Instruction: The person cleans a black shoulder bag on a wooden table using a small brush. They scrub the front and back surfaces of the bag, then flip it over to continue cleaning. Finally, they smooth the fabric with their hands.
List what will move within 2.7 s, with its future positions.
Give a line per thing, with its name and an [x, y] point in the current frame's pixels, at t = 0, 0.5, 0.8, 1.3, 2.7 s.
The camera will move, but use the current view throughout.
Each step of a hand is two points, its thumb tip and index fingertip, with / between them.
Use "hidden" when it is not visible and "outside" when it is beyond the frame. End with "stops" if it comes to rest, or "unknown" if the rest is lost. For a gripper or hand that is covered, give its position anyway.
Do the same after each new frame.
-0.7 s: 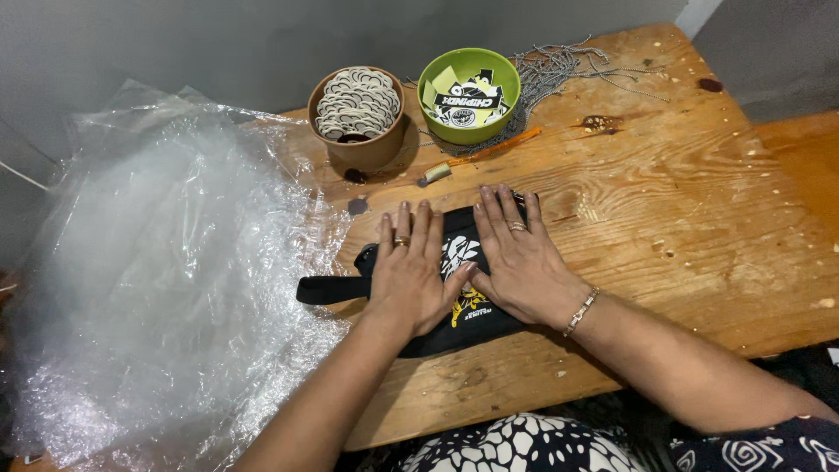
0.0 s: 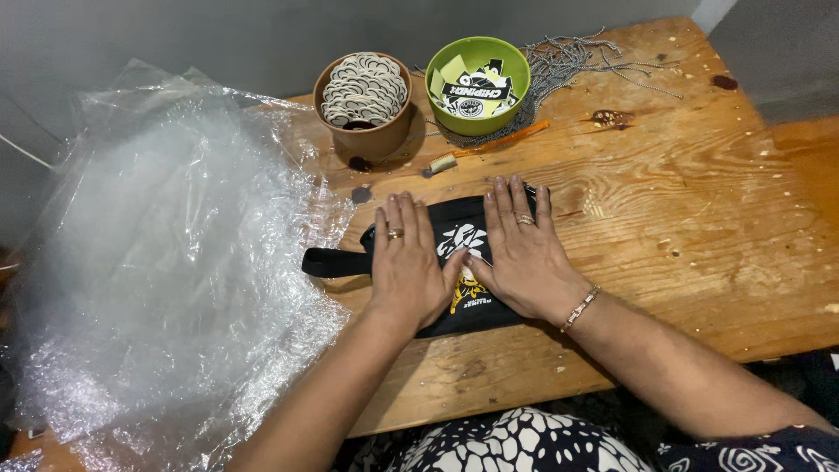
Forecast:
left hand: [472, 252]/[419, 206] [422, 198]/[402, 205] [413, 209]/[415, 205] [513, 91]/[506, 91] [445, 203]/[422, 214]

